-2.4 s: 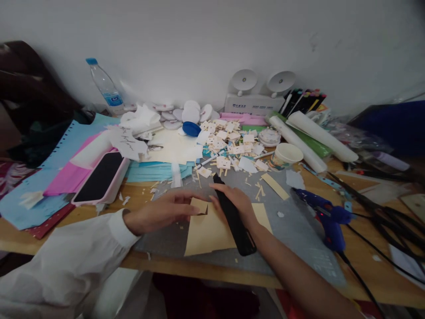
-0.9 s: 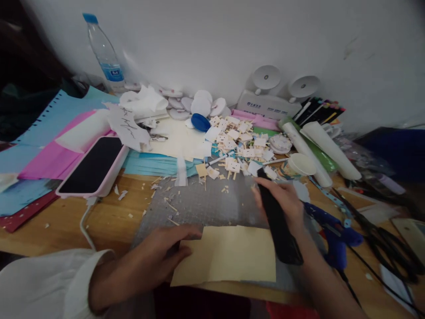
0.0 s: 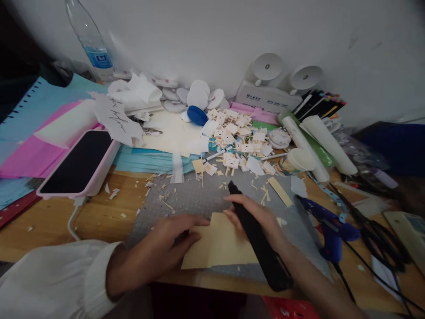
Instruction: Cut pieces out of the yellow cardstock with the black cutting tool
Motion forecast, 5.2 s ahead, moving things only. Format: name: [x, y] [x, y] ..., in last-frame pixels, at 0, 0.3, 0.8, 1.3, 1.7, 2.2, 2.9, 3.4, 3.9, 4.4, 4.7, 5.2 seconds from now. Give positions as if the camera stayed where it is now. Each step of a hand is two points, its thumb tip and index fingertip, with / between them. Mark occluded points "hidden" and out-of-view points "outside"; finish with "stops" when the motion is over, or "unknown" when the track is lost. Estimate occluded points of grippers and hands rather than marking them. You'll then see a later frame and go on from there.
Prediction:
yellow cardstock sheet: [226, 241] [229, 234] [228, 230] stops
black utility knife: [257, 237] [244, 231] [239, 234] [234, 225] [233, 219] [232, 218] [233, 218] [276, 208] [289, 211] [292, 211] [290, 213] [284, 221]
left hand: [197, 233]/[208, 226] [201, 237]/[210, 228] [217, 275]/[223, 258] [215, 274]/[221, 252] [218, 275]/[225, 245] [217, 274]/[224, 245] [212, 280]/[219, 239] [209, 283]/[220, 239] [208, 288]/[220, 241] [210, 284]/[219, 241] [212, 284]/[219, 241] [207, 286]/[219, 243]
right hand: [230, 210]/[225, 201] [224, 211]/[221, 201] [220, 215]/[218, 203] [219, 212]/[221, 197] [218, 210]/[221, 194] [216, 209]/[220, 195] [219, 206]/[221, 194] [257, 190]/[245, 179] [272, 194]/[251, 183] [276, 196]/[255, 187] [258, 193]/[260, 184] [252, 197]/[255, 187]

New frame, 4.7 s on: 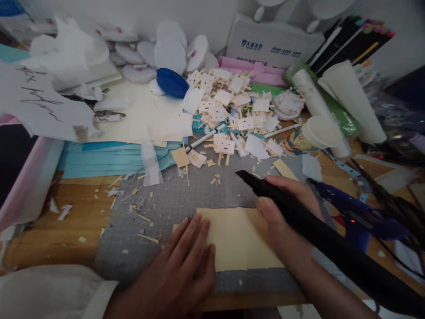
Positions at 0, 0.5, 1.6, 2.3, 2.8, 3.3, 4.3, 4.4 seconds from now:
black utility knife: [315, 232] [305, 244] [259, 282] [257, 286] [259, 291] [301, 277] [266, 290] [254, 288]
left hand: [207, 304]/[213, 254] [202, 308]/[213, 255] [203, 310]/[215, 254] [202, 311]/[218, 254] [201, 311]/[216, 253] [202, 305]/[213, 251] [204, 303]/[214, 252] [204, 303]/[214, 253]
right hand: [262, 196]/[264, 182] [254, 203]/[258, 188] [225, 231]/[227, 221] [226, 240]/[227, 235] [227, 248]/[227, 243] [244, 229]/[243, 224] [228, 237]/[228, 235] [225, 240]/[225, 237]

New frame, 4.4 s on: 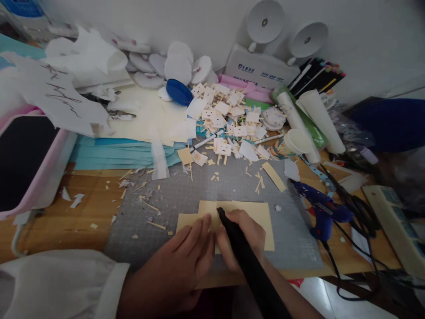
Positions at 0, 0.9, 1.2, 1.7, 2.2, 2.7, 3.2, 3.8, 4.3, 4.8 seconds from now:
black utility knife: [248, 261] [283, 229] [261, 215] [256, 229] [255, 231] [263, 223] [272, 218] [279, 188] [278, 190] [280, 194]
left hand: [205, 282]/[214, 238] [205, 274]/[214, 238] [204, 267]/[213, 236] [207, 272]/[214, 239] [205, 268]/[213, 239] [204, 271]/[214, 237] [205, 271]/[214, 237] [201, 275]/[214, 241] unknown
right hand: [224, 226]/[224, 223] [237, 200]/[241, 194] [222, 198]/[221, 188] [221, 226]/[218, 217] [217, 228]/[220, 220] [225, 219]/[227, 218] [232, 214]/[235, 213] [251, 184]/[254, 191] [252, 183]/[258, 194] [254, 181]/[255, 193]

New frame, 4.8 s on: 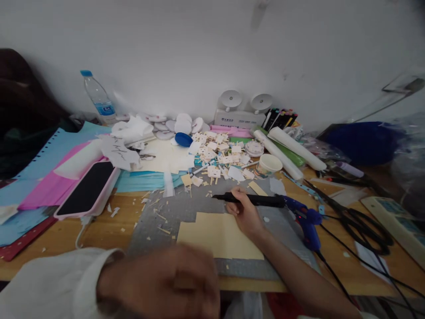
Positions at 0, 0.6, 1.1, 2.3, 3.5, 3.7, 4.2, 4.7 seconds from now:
yellow cardstock sheet: [220, 237] [212, 233] [204, 246] [202, 259] [207, 266] [203, 266] [202, 268] [201, 264]
black utility knife: [252, 199] [240, 221] [238, 230] [236, 233] [237, 231] stops
left hand: outside/[225, 317] [205, 210]/[201, 212] [204, 214]/[201, 210] [207, 220]/[208, 225] [205, 230]/[203, 241] [203, 230]/[206, 233] [205, 230]/[207, 234] [209, 225]/[207, 236]
right hand: [232, 191]/[236, 201] [220, 200]/[219, 189] [217, 215]/[212, 204] [213, 222]/[206, 214] [210, 224]/[208, 215] [214, 222]/[212, 211] stops

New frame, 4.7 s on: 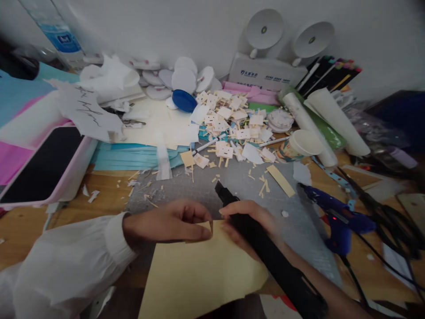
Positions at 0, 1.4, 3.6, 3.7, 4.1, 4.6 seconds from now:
yellow cardstock sheet: [203, 271] [209, 205] hidden hidden [267, 173] [262, 176]
black utility knife: [264, 247] [279, 205] hidden hidden [315, 211] [311, 206]
small yellow cardstock cutout: [201, 230] hidden hidden hidden [225, 197] [192, 175]
left hand: [218, 234]/[213, 242] [199, 187]/[196, 194] [198, 143]/[196, 124] [197, 138]/[195, 127] [221, 187]/[228, 174] [189, 162]/[203, 174]
right hand: [226, 225]/[223, 215] [251, 183]/[253, 171] unknown

